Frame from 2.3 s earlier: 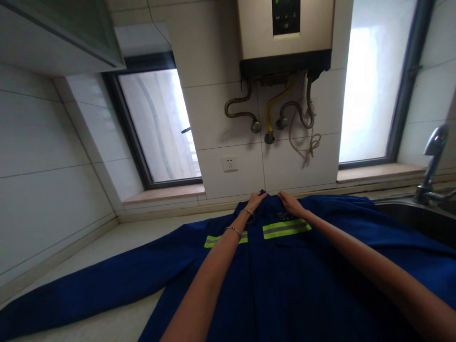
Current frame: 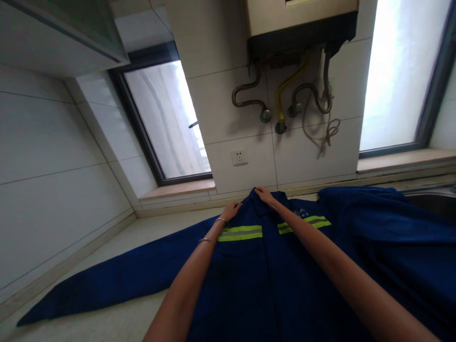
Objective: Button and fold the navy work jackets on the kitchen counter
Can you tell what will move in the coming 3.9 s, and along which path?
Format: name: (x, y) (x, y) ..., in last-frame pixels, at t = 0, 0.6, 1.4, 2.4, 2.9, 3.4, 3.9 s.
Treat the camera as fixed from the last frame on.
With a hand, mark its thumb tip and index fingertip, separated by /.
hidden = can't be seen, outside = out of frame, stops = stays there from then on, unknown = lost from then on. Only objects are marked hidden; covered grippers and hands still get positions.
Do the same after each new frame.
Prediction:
navy work jacket with reflective stripes: (271, 276) (271, 274) (272, 273) (270, 273) (276, 289) (278, 299) (289, 341)
left hand: (241, 203)/(241, 205) (246, 215)/(243, 206) (274, 215)/(268, 206) (274, 221)/(266, 212) (190, 239)/(187, 233) unknown

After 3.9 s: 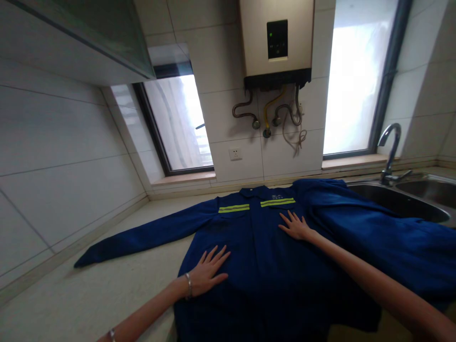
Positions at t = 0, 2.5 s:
left hand: (225, 279)/(231, 255) (189, 207)/(190, 204)

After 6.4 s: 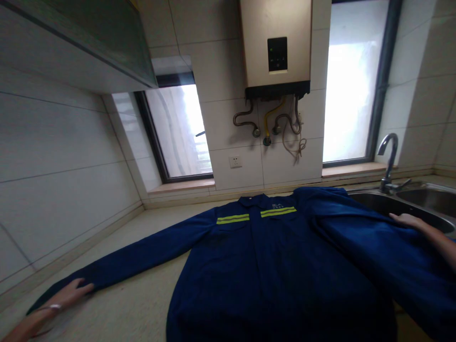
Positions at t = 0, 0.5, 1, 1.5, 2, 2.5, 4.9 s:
navy work jacket with reflective stripes: hidden hidden (258, 257) (260, 259) (260, 261) (259, 261) (266, 239)

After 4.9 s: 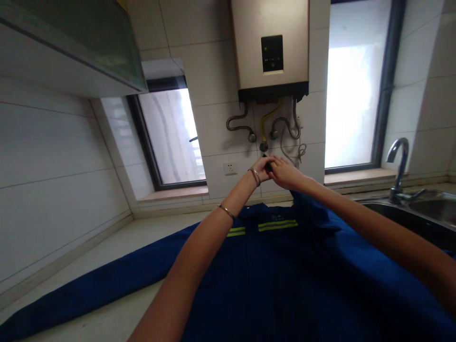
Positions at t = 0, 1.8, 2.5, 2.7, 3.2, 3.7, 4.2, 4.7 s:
navy work jacket with reflective stripes: (256, 271) (253, 277) (252, 278) (252, 280) (254, 291) (254, 293) (253, 295) (252, 288)
left hand: (275, 154)/(282, 156) (188, 261)/(188, 264) (184, 264)/(179, 279) (188, 266)/(180, 280) (189, 271)/(179, 283) (187, 273)/(182, 279) (189, 264)/(190, 251) (206, 272)/(211, 258)
right hand: (266, 174)/(265, 165) (307, 251)/(307, 255) (296, 218)/(297, 217) (281, 221)/(282, 220) (190, 310)/(196, 302) (181, 306)/(181, 302) (182, 324)/(171, 317) (255, 241)/(253, 229)

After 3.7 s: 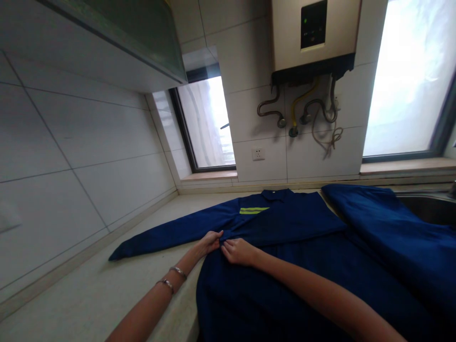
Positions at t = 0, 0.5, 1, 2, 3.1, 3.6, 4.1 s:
left hand: (227, 233)/(224, 236) (229, 226)/(228, 218) (242, 234)/(245, 225) (243, 238)/(247, 227) (238, 234)/(240, 226) unknown
right hand: (226, 252)/(226, 251) (229, 263)/(221, 258) (284, 216)/(282, 207) (344, 228)/(342, 222) (314, 225)/(313, 217) (319, 230)/(312, 222) (313, 225)/(313, 217)

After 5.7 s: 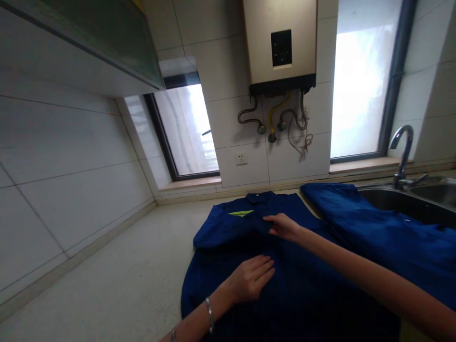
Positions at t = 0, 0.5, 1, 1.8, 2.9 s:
navy work jacket with reflective stripes: (268, 256) (268, 255) (267, 254) (266, 253) (264, 245)
left hand: (265, 276)/(276, 268) (223, 226)/(222, 219) (208, 234)/(209, 227) (209, 228)/(208, 231) (216, 217)/(216, 218)
right hand: (262, 219)/(265, 219) (257, 148)/(258, 146) (304, 200)/(306, 199) (308, 222)/(311, 219) (294, 215)/(297, 217)

